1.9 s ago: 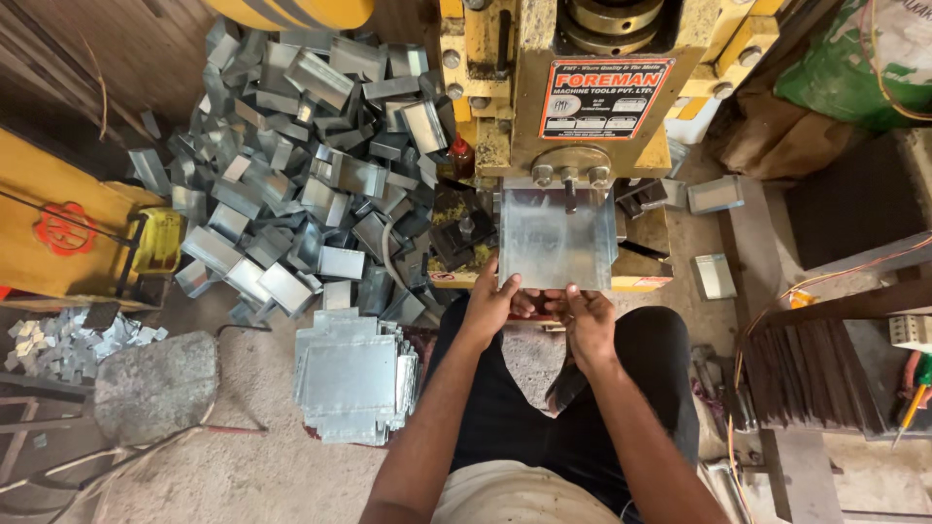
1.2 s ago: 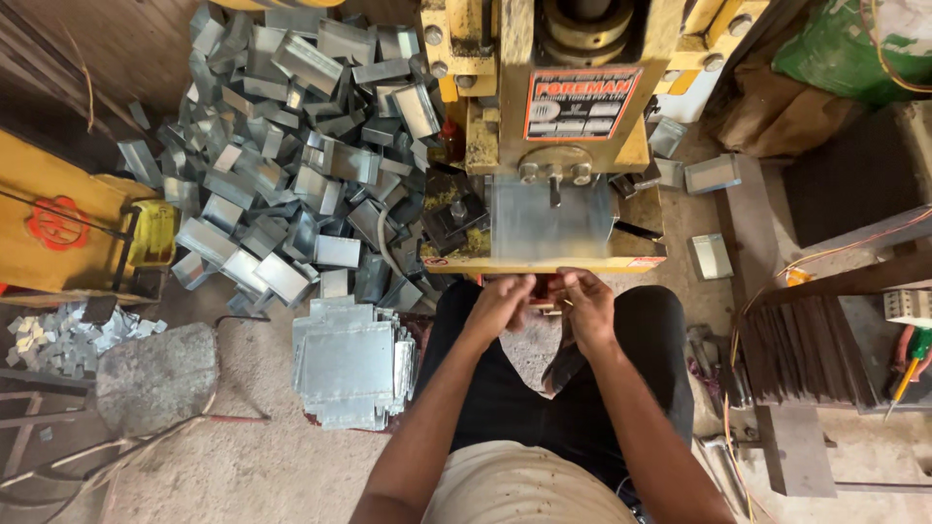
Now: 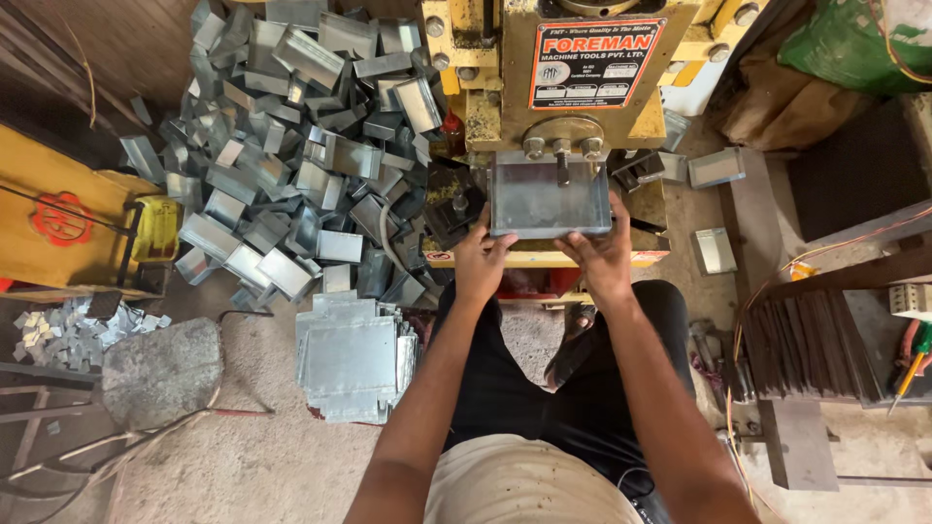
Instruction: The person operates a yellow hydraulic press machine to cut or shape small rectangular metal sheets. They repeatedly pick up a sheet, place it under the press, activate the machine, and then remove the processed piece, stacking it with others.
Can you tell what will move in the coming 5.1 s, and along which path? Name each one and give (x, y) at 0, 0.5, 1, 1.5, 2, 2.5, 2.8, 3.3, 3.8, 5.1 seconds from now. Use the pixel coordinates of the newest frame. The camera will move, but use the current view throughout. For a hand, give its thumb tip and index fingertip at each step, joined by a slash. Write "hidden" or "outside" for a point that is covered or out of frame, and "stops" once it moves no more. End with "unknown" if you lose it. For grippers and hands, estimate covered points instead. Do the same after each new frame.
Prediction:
galvanized metal sheet: (549, 199) (560, 184) (546, 232) (609, 206) (680, 176) stops
galvanized metal sheet: (349, 358) (349, 358) (349, 358) (349, 348) (349, 344) (415, 302) (540, 264) (557, 227) (558, 219) (574, 231)
left hand: (515, 237)/(490, 202) (525, 226)/(480, 195) (517, 291)/(500, 258) (401, 347)/(362, 330) (341, 345)/(296, 348) (382, 319)/(379, 327) (475, 260)/(484, 259) (500, 254)/(503, 244) (483, 239)/(506, 246) (516, 254)/(515, 239)
right hand: (573, 237)/(606, 196) (584, 223)/(626, 188) (614, 236)/(621, 229) (748, 234)/(726, 227) (662, 273)/(647, 267) (558, 344)/(553, 310) (581, 321)/(576, 304) (606, 271)/(622, 239) (648, 239)/(622, 227) (646, 259)/(610, 264)

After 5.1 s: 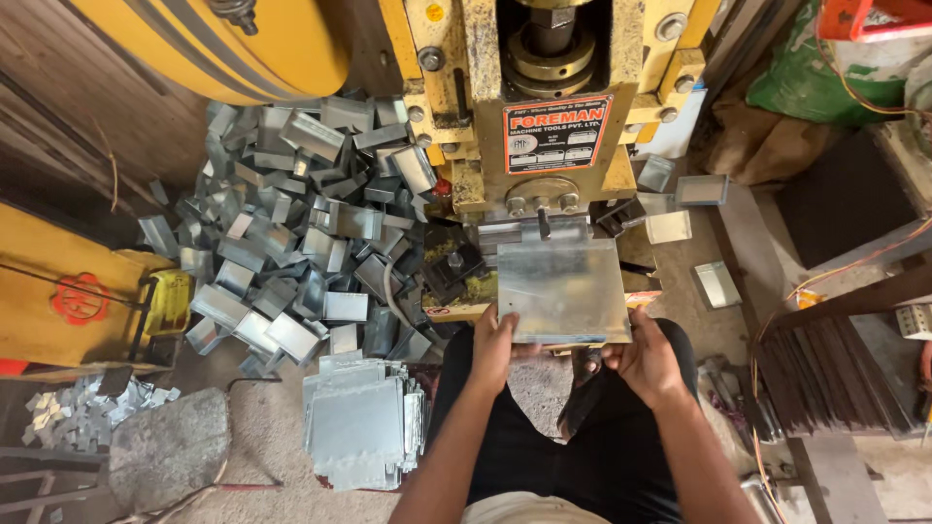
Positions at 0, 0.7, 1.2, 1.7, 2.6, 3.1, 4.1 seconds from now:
galvanized metal sheet: (562, 288) (547, 272) (557, 262) (544, 271) (545, 243) (588, 319) (538, 251)
left hand: (512, 313)/(510, 299) (482, 304)/(496, 299) (482, 301)/(508, 286) (508, 305)/(498, 285) (551, 311)/(548, 311) (531, 306)/(547, 322) (501, 291)/(484, 262)
right hand: (638, 310)/(604, 316) (648, 278)/(599, 286) (614, 262)/(607, 268) (561, 313)/(547, 320) (584, 307)/(574, 306) (644, 278)/(610, 262) (570, 285)/(588, 248)

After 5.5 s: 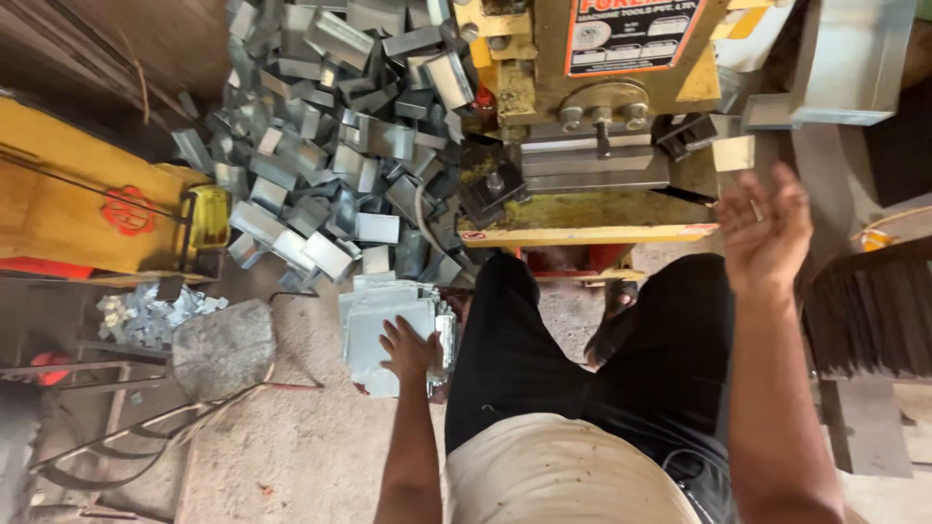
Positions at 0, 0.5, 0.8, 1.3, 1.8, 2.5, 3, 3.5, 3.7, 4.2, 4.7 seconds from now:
galvanized metal sheet: (852, 61) (796, 162) stops
galvanized metal sheet: (390, 339) (387, 338) (380, 318) (573, 248) (590, 208) (604, 184) (598, 178) (607, 224) (597, 221) (590, 203) (590, 200)
left hand: (438, 331)/(396, 313) (389, 335)/(317, 343) (367, 323)/(351, 316) (507, 240)/(507, 230) (531, 245)/(530, 230) (496, 220)/(532, 218) (533, 237)/(558, 217) (588, 263)/(575, 224) (555, 245)/(547, 229) (534, 235)/(538, 225) (507, 224)/(544, 239)
right hand: (793, 187)/(775, 169) (694, 253)/(675, 245) (651, 271)/(634, 265) (623, 294)/(616, 273) (655, 250)/(667, 221) (719, 207)/(688, 191) (690, 183)/(667, 186) (660, 301)/(647, 310) (696, 244)/(684, 243) (691, 223)/(654, 226) (705, 214)/(652, 221)

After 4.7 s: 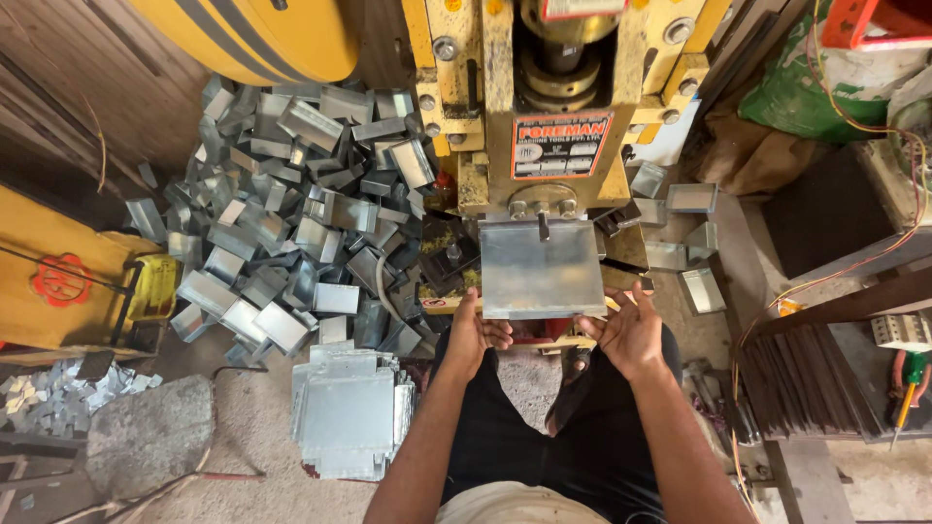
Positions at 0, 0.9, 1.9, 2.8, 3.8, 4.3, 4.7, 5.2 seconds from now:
galvanized metal sheet: (542, 268) (537, 252) (543, 241) (540, 242) (544, 236) (533, 304) (572, 306) (696, 196)
galvanized metal sheet: (347, 415) (347, 415) (347, 415) (347, 415) (347, 415) (347, 415) (344, 412) (317, 443)
left hand: (468, 289)/(502, 304) (500, 291)/(486, 267) (544, 255)/(553, 276) (504, 275)/(491, 251) (515, 280)/(483, 258) (498, 360)/(478, 327) (378, 405)/(352, 381) (320, 427)/(242, 442)
right hand: (640, 281)/(597, 288) (564, 294)/(548, 301) (616, 288)/(581, 291) (568, 278)/(592, 234) (573, 273)/(614, 236) (588, 314)/(586, 301) (634, 328)/(632, 318) (708, 296)/(700, 279)

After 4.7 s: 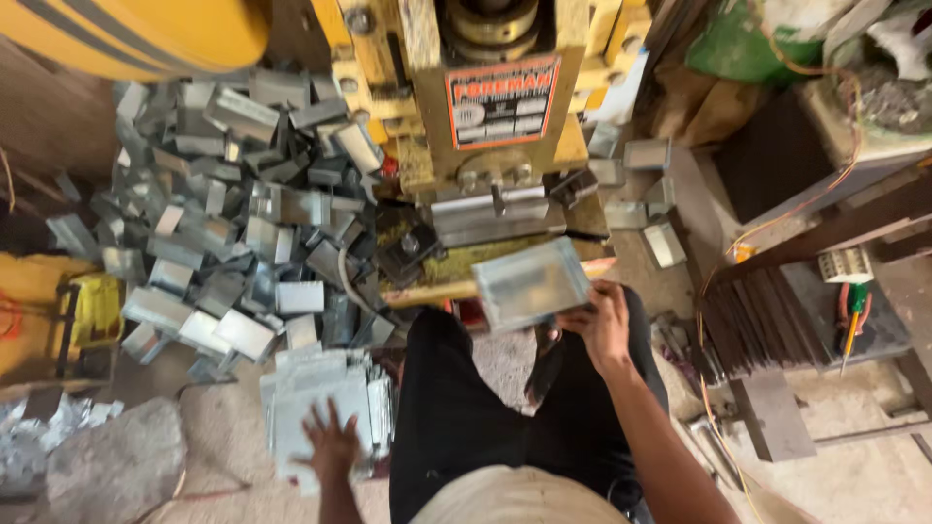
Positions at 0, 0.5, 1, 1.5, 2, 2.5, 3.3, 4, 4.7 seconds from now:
galvanized metal sheet: (532, 284) (638, 159) (613, 179) stops
galvanized metal sheet: (320, 422) (298, 457) (404, 359) (501, 264) (499, 249) (504, 243) (503, 266) (499, 243) (504, 240)
left hand: (356, 409)/(327, 389) (300, 441)/(219, 470) (343, 369)/(346, 368) (461, 295)/(462, 288) (446, 274)/(452, 273) (410, 274)/(454, 270) (474, 295)/(479, 286) (458, 274)/(460, 273) (421, 276)/(471, 271)
right hand: (597, 295)/(595, 286) (663, 255)/(654, 239) (554, 332)/(544, 316) (553, 296)/(548, 279) (561, 268)/(561, 241) (599, 223)/(556, 224) (586, 276)/(579, 272) (600, 252)/(561, 261) (571, 225)/(549, 235)

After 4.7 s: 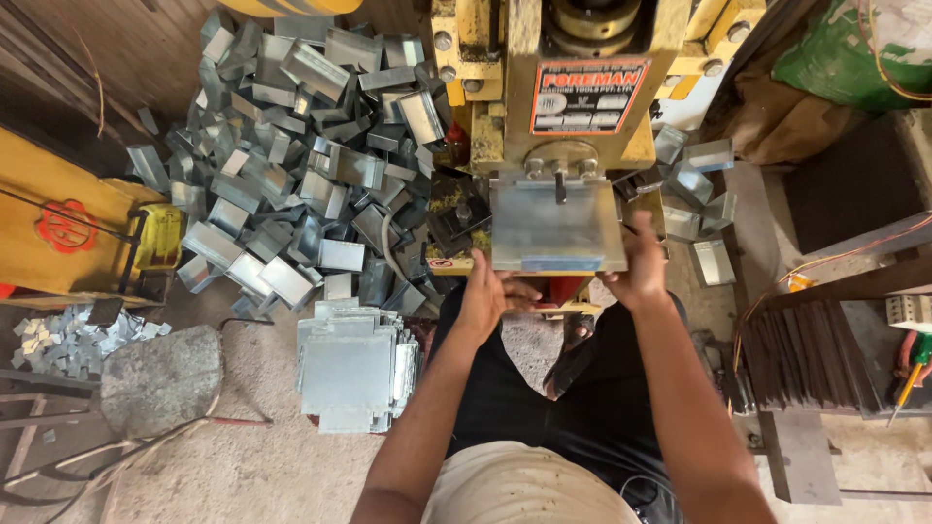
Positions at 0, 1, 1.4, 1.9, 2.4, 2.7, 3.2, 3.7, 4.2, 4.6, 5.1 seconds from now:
galvanized metal sheet: (556, 227) (549, 219) (552, 213) (566, 230) (553, 221) (547, 207) (550, 210) (549, 210) (682, 223) (718, 175) (718, 175)
galvanized metal sheet: (345, 374) (345, 374) (345, 374) (345, 374) (345, 374) (345, 374) (345, 374) (345, 374) (348, 370) (340, 370) (392, 334)
left hand: (469, 250)/(518, 253) (516, 280)/(510, 268) (547, 301)/(545, 301) (554, 254)/(555, 280) (516, 267)/(499, 232) (510, 246)/(496, 216) (509, 243)/(488, 219) (515, 267)/(487, 227) (384, 356)/(351, 336) (349, 371)/(270, 368) (370, 349)/(366, 355)
right hand: (628, 222)/(601, 229) (575, 266)/(567, 273) (578, 269)/(566, 268) (632, 258)/(592, 251) (591, 260)/(605, 227) (574, 248)/(603, 206) (576, 245)/(609, 213) (603, 244)/(610, 223) (751, 261)/(723, 251) (700, 276)/(682, 271) (628, 303)/(614, 297)

